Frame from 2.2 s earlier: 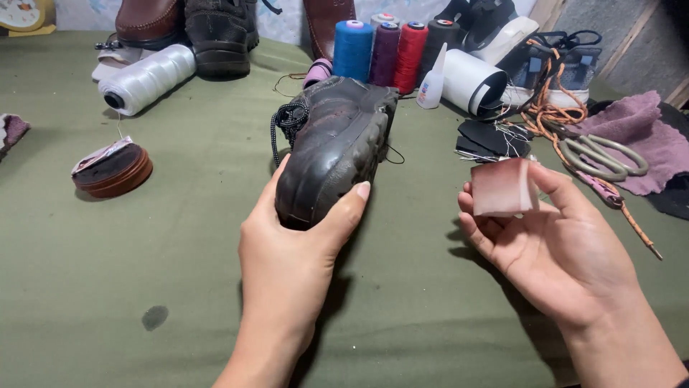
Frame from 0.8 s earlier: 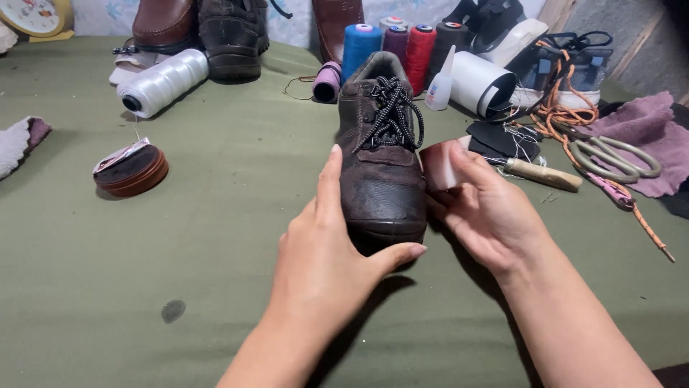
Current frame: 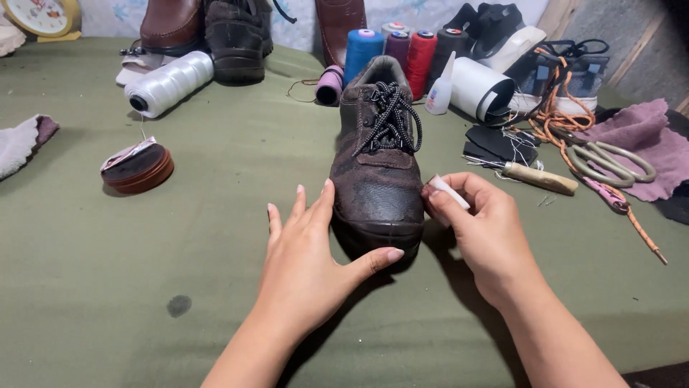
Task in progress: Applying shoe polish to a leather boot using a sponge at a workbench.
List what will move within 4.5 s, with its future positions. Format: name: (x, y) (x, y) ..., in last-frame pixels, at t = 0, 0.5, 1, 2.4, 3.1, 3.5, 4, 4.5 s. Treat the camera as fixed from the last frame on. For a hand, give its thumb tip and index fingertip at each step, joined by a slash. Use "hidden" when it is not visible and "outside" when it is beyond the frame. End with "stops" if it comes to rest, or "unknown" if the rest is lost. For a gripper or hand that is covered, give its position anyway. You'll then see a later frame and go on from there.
white polish-stained sponge: (446, 195) (461, 190) (413, 187) (393, 178) (428, 168) (436, 173) (452, 164) (334, 63)
round shoe polish tin: (138, 168) (138, 168) (138, 168) (138, 168) (138, 168) (138, 168) (134, 167) (253, 90)
left hand: (400, 254)/(328, 185) (421, 250)/(336, 186) (425, 251)/(330, 184) (418, 248)/(332, 186) (420, 255)/(330, 185) (255, 189)/(182, 158) (164, 184)/(80, 136) (283, 108)/(226, 76)
right hand: (434, 189)/(430, 189) (436, 190)/(445, 194) (400, 195)/(407, 189) (384, 190)/(390, 180) (414, 170)/(424, 157) (426, 195)/(434, 165) (442, 180)/(476, 154) (357, 101)/(380, 74)

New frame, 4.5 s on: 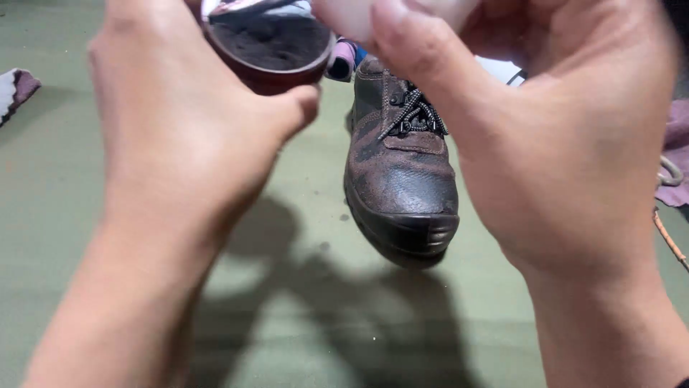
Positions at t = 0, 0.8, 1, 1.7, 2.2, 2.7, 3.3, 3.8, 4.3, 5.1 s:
dark brown lace-up leather boot: (402, 151) (402, 151) (402, 151) (402, 151) (402, 151) (402, 151) (405, 112) (387, 145) (389, 95) (379, 126)
white polish-stained sponge: (377, 15) (386, 94) (380, 116) (361, 125) (573, 134) (514, 157) (524, 154) (559, 132) (536, 138) (479, 168)
round shoe polish tin: (269, 45) (336, 136) (329, 144) (324, 147) (146, 120) (151, 124) stops
left hand: (303, 71)/(238, 24) (373, 158)/(280, 43) (373, 163)/(281, 44) (374, 173)/(272, 43) (178, 139)/(67, 49) (481, 230)/(360, 120) (433, 196)/(303, 129) (400, 190)/(312, 147) (374, 184)/(322, 114) (380, 219)/(286, 159)
right hand: (401, 67)/(432, 34) (362, 134)/(384, 110) (365, 144)/(388, 124) (361, 109)/(391, 100) (609, 141)/(569, 159) (541, 167)/(502, 173) (552, 161)/(502, 164) (552, 155)/(484, 152) (562, 156)/(497, 138) (495, 181)/(458, 175)

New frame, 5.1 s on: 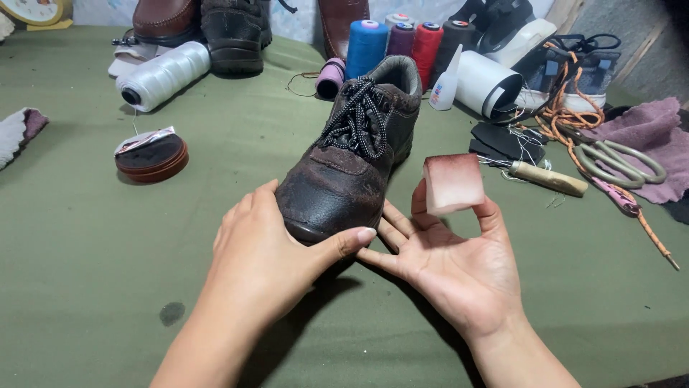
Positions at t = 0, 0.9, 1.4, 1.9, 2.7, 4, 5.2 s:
dark brown lace-up leather boot: (353, 153) (357, 161) (358, 163) (352, 163) (361, 160) (352, 173) (351, 182)
white polish-stained sponge: (453, 183) (509, 138) (459, 74) (411, 91) (424, 84) (420, 106) (414, 132)
left hand: (366, 235)/(277, 183) (321, 181)/(330, 210) (313, 183)/(324, 215) (311, 180)/(323, 211) (313, 185)/(327, 214) (321, 202)/(316, 231) (321, 204)/(315, 234)
right hand: (469, 194)/(435, 191) (530, 139)/(526, 109) (443, 101)/(448, 80) (423, 87)/(429, 72) (428, 89)/(428, 64) (436, 114)/(419, 77) (371, 141)/(382, 125)

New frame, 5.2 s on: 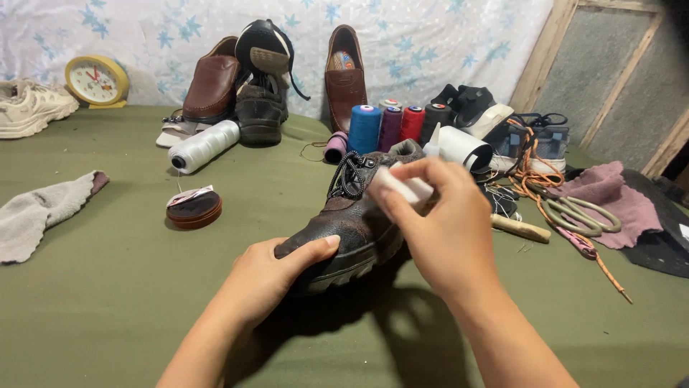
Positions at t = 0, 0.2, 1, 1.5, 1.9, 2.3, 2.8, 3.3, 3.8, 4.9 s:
dark brown lace-up leather boot: (355, 219) (350, 217) (359, 193) (353, 211) stops
white polish-stained sponge: (398, 191) (362, 215) (411, 182) (468, 200) (476, 161) (349, 122) (330, 181) (342, 187) (354, 211) (369, 189)
round shoe polish tin: (194, 208) (194, 208) (194, 208) (194, 208) (197, 204) (295, 171) (303, 185) (315, 199) (325, 212) (310, 228)
left hand: (333, 240)/(327, 265) (333, 245)/(322, 267) (376, 245)/(322, 230) (213, 224)/(132, 184) (220, 215)/(165, 183) (324, 199)/(253, 121) (330, 209)/(290, 128) (349, 221)/(333, 183) (347, 240)/(337, 207) (330, 256)/(287, 190)
right hand: (369, 197)/(376, 186) (352, 214)/(356, 206) (420, 172)/(422, 179) (485, 192)/(468, 198) (487, 160)/(485, 157) (368, 127)/(383, 124) (319, 192)/(338, 190) (350, 190)/(354, 167) (334, 227)/(347, 216) (377, 200)/(383, 177)

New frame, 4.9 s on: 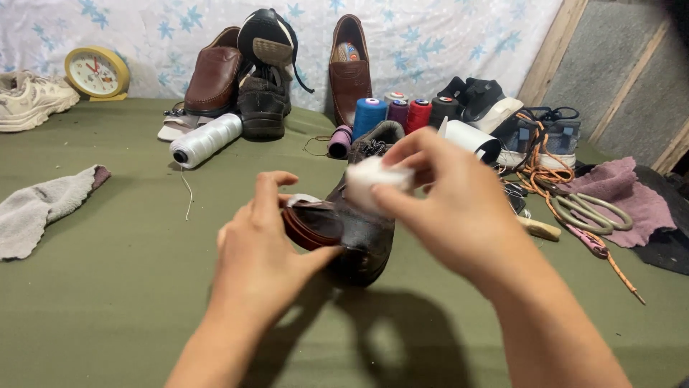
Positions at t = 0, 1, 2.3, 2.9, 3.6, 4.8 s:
dark brown lace-up leather boot: (366, 221) (366, 221) (354, 190) (398, 210) (383, 218) (378, 226)
white polish-stained sponge: (375, 183) (497, 162) (458, 185) (506, 179) (452, 135) (438, 149)
round shoe polish tin: (313, 223) (174, 209) stops
left hand: (333, 251)/(290, 185) (402, 186)/(356, 166) (354, 246)/(304, 223) (386, 246)/(325, 201) (370, 267)/(331, 230) (362, 264)/(343, 214)
right hand: (382, 195)/(389, 172) (521, 166)/(506, 162) (477, 189)/(442, 181) (527, 186)/(489, 172) (477, 131)/(457, 128) (459, 142)/(437, 139)

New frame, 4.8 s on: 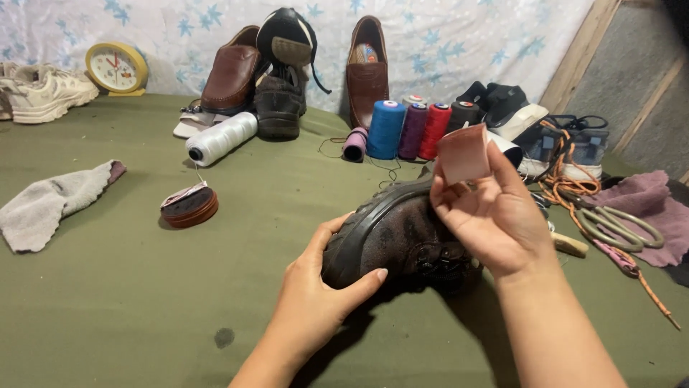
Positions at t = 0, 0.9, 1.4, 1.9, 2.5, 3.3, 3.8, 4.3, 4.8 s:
dark brown lace-up leather boot: (401, 235) (391, 227) (384, 238) (389, 231) stops
white polish-stained sponge: (464, 154) (509, 173) (450, 171) (491, 173) (450, 199) (445, 220) (439, 227) (448, 222) (445, 212)
left hand: (381, 274)/(361, 220) (360, 281)/(336, 226) stops
right hand: (488, 147)/(462, 144) (515, 167)/(519, 151) (434, 179)/(449, 158) (465, 189)/(481, 168) (435, 213)/(442, 193) (430, 230)/(435, 220) (430, 238)/(428, 228) (433, 231)/(438, 221) (427, 216)/(433, 208)

